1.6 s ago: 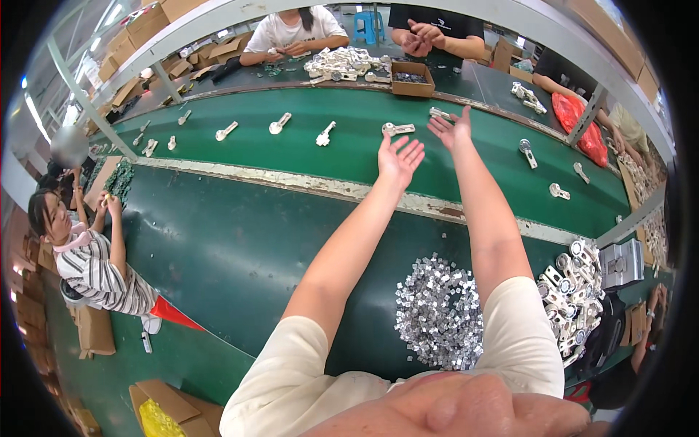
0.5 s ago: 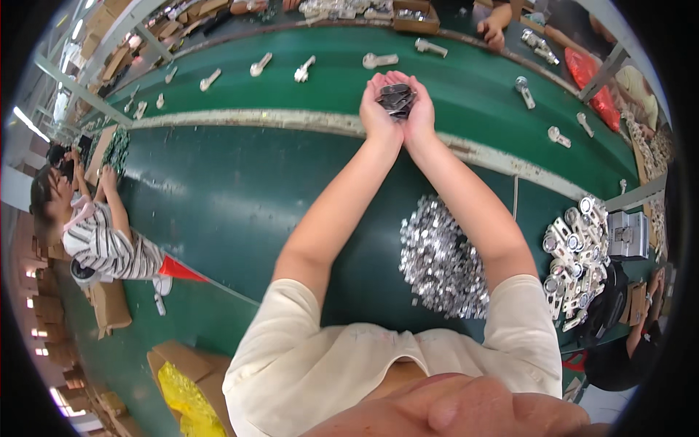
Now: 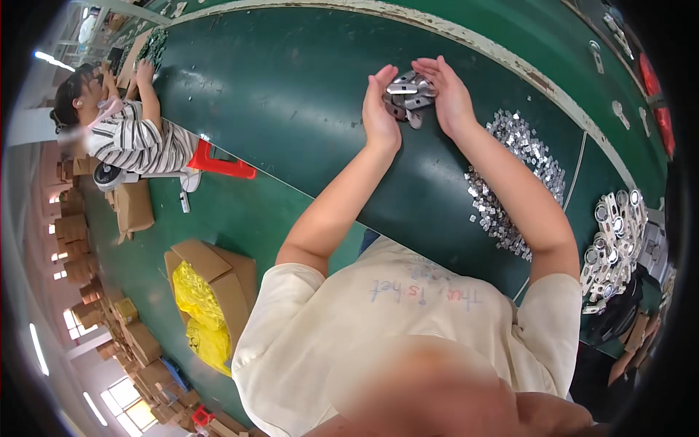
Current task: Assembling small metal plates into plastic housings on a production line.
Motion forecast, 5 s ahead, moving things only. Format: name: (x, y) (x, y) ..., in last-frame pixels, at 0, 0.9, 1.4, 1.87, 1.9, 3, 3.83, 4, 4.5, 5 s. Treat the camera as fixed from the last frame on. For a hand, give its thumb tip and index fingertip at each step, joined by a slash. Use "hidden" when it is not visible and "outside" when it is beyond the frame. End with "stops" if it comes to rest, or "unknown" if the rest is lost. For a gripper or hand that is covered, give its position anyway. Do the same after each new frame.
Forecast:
first handful of oval metal plates: (408, 95) (418, 109) stops
oval metal plate: hidden hidden hidden (476, 114) (478, 117) (519, 152) (513, 166) (506, 149) (489, 122) (494, 65)
small square silver button: hidden hidden hidden hidden hidden (539, 186) (523, 167) (508, 149) hidden hidden
left hand: (369, 78)/(390, 68) (418, 100)/(419, 85) (460, 126)/(452, 110) (474, 119)/(475, 112) (476, 119)/(478, 114) (504, 157)/(509, 152) (509, 178)/(518, 161) (499, 156)/(504, 140) (487, 129)/(489, 116) (492, 69)/(490, 61)
right hand: (440, 59)/(419, 62) (515, 188)/(511, 177) (519, 191)/(522, 187) (546, 189)/(552, 183) (538, 190)/(544, 183) (540, 195)/(547, 179) (524, 177)/(529, 163) (523, 156)/(521, 134) (572, 25)/(545, 12) (554, 5)/outside

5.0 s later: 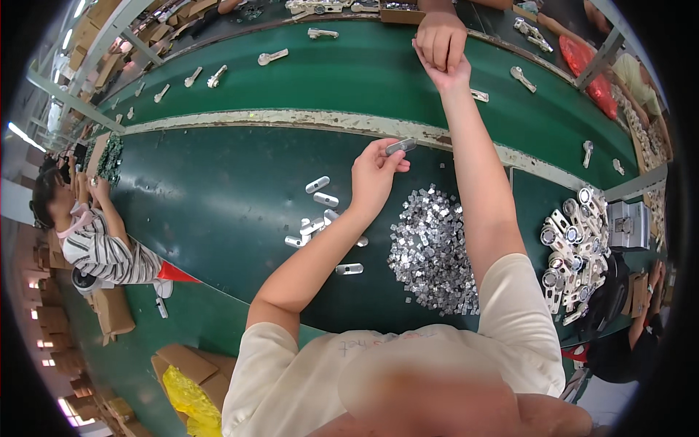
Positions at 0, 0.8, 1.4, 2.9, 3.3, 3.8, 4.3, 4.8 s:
second handful of oval metal plates: hidden (371, 131) (318, 232) (314, 222) stops
oval metal plate: (400, 146) (310, 193) (287, 215) (399, 230) hidden hidden hidden hidden
white plastic housing: hidden hidden hidden (412, 242) (393, 253) stops
left hand: (398, 152)/(396, 143) (308, 203)/(304, 190) (289, 221)/(283, 211) (398, 244)/(404, 218) (401, 258)/(409, 231) (407, 251)/(410, 232) stops
right hand: (455, 47)/(435, 32) (370, 105)/(358, 113) (303, 197)/(289, 171) (450, 240)/(451, 211) (439, 252)/(436, 230) (439, 257)/(436, 234) (438, 259)/(437, 237) (434, 267)/(438, 240)

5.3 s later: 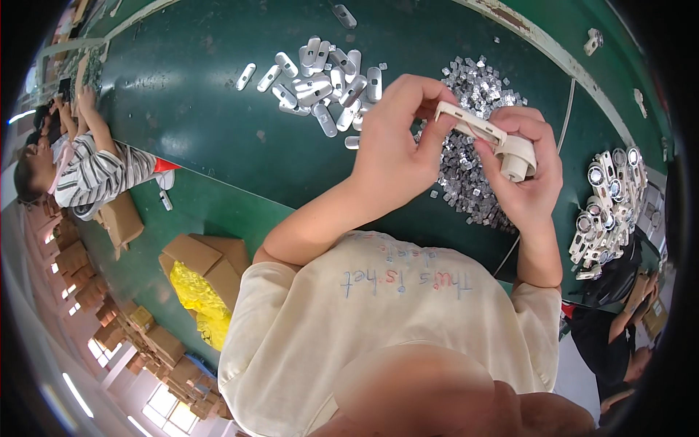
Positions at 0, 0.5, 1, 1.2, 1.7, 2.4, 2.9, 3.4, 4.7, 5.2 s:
white plastic housing: (486, 133) outside outside outside hidden hidden hidden hidden hidden hidden
oval metal plate: (344, 16) (344, 16) (412, 50) (464, 72) (487, 119) (494, 135) (493, 137) (485, 150) (491, 131) hidden
white plastic housing: hidden hidden hidden hidden hidden hidden hidden hidden (558, 117) (505, 165)
small square silver button: hidden hidden hidden hidden (513, 132) (513, 141) (524, 151) (500, 153) (495, 131) hidden
left hand: (446, 120)/(444, 107) (359, 39)/(335, 24) (411, 47)/(406, 47) (464, 70)/(466, 66) (476, 129)/(479, 105) (490, 149)/(497, 119) (487, 150)/(498, 124) (478, 163)/(494, 143) (481, 139)/(492, 117) (480, 167)/(497, 140)
right hand: (479, 147)/(499, 126) outside (492, 133)/(493, 126) (500, 126)/(495, 116) (523, 143)/(514, 121) (522, 154)/(527, 137) (527, 157)/(530, 142) (508, 177)/(511, 162) (549, 148)/(561, 97) (508, 181)/(520, 158)

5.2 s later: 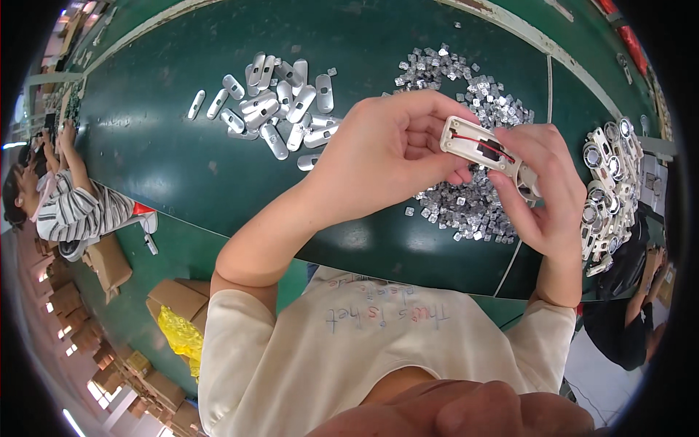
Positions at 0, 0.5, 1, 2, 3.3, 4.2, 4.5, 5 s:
oval metal plate: hidden hidden hidden hidden (461, 127) (465, 119) (441, 101) (416, 76)
small square silver button: hidden hidden hidden hidden (475, 128) (468, 120) (447, 102) hidden
left hand: (457, 161)/(473, 124) (463, 168)/(475, 124) (457, 147)/(460, 127) (329, 120)/(315, 99) (457, 123)/(462, 129) (453, 131)/(458, 111) (435, 108)/(436, 93) (415, 90)/(418, 67)
right hand: (496, 174)/(506, 137) (497, 172)/(506, 135) (483, 167)/(496, 132) outside (485, 134)/(476, 99) (477, 131)/(483, 102) (466, 109)/(460, 67) outside

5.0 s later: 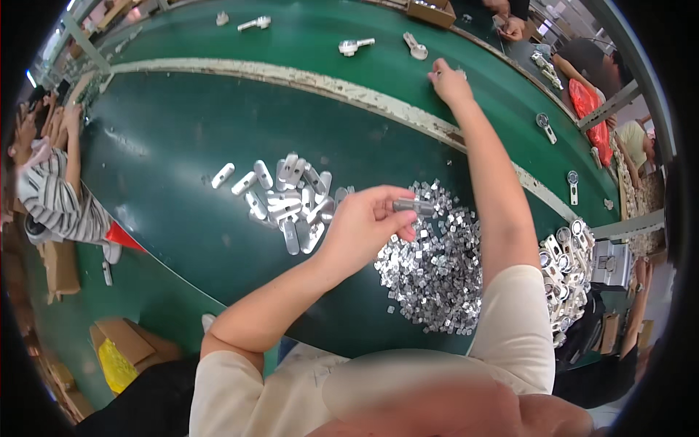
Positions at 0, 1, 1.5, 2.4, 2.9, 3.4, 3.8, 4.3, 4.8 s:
white plastic housing: (457, 75) (449, 264) (432, 262) (463, 105) (441, 109) (441, 109) hidden hidden hidden
oval metal plate: hidden hidden hidden hidden hidden (442, 220) (440, 234) (427, 233) (437, 251)
small square silver button: hidden hidden hidden hidden hidden hidden (479, 240) (436, 250) (450, 249)
left hand: (411, 217)/(415, 198) (427, 261)/(441, 235) (431, 243)/(430, 237) (340, 192)/(338, 180) (352, 210)/(350, 206) (425, 229)/(428, 213) (429, 250)/(439, 223) (422, 239)/(421, 228) (429, 259)/(436, 243)
right hand: (428, 74)/(438, 65) (464, 268)/(475, 244) (448, 261)/(457, 239) (452, 117)/(467, 104) (460, 239)/(459, 236) (466, 229)/(461, 222) (478, 246)/(476, 228) (447, 253)/(447, 246) (463, 252)/(469, 245)

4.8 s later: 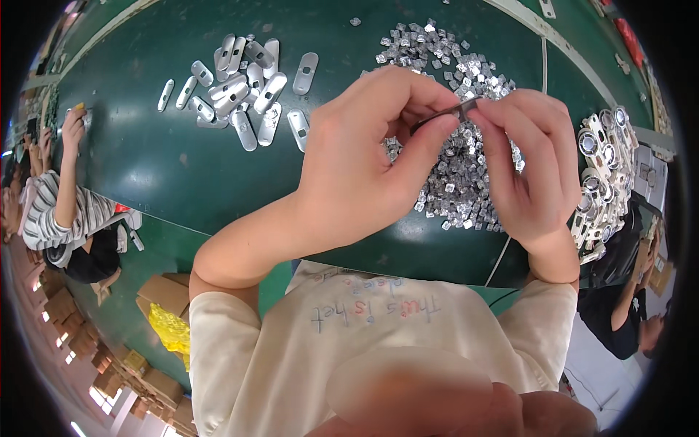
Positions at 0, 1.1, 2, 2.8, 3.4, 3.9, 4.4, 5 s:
oval metal plate: (446, 113) (453, 119) hidden hidden hidden (610, 287) (629, 274) hidden
left hand: (435, 126)/(442, 100) (437, 129)/(446, 104) (91, 86)/(89, 89) (112, 40)/(112, 37) outside (383, 10)/(382, 8) (344, 32)/(342, 13) (112, 90)/(112, 79)
right hand: (488, 115)/(497, 102) (476, 117)/(490, 105) (591, 229)/(595, 226) (588, 190)/(591, 184) (595, 247)/(600, 232) (605, 285)/(605, 282) (628, 273)/(629, 275) (632, 253)/(635, 251)

